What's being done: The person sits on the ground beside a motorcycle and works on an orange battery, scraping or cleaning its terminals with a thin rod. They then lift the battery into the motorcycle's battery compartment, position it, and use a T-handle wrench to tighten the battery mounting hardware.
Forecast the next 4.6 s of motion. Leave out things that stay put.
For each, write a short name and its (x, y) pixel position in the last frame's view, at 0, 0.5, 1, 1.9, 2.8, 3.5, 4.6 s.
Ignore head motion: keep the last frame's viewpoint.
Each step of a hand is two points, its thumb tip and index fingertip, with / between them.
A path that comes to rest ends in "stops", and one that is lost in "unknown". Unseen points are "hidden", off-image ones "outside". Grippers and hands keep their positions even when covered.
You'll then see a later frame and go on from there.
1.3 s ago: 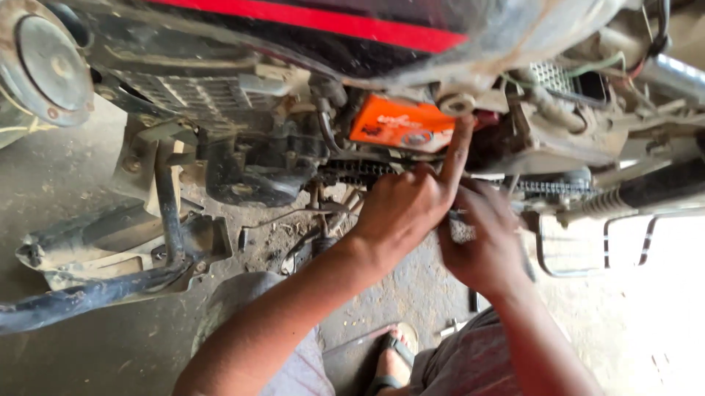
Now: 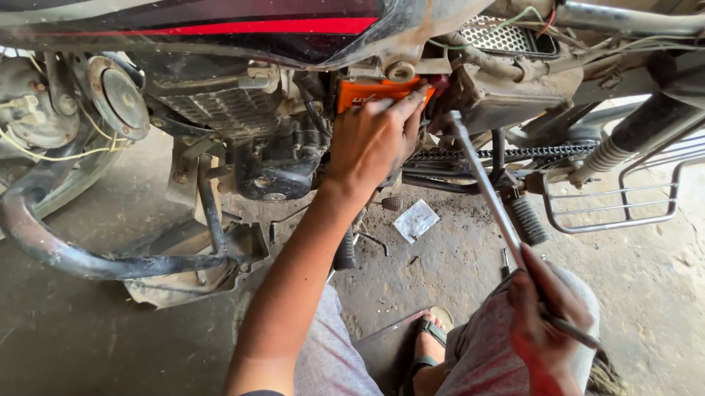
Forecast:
steel T-handle socket wrench: (504, 225) (478, 199) (476, 190) (464, 187) (466, 195) (470, 199) (476, 207)
left hand: (415, 104)/(422, 86) (411, 106)/(418, 84) (434, 128)/(432, 98) (458, 148)/(468, 153) (463, 153)/(467, 157) (458, 151)/(469, 151) (462, 144)/(472, 142)
right hand: (519, 274)/(527, 247) (492, 238)/(501, 215) (491, 235)/(500, 212) (482, 223)/(475, 208) (458, 314)/(486, 303) (525, 287)/(527, 262) (535, 267)/(428, 258)

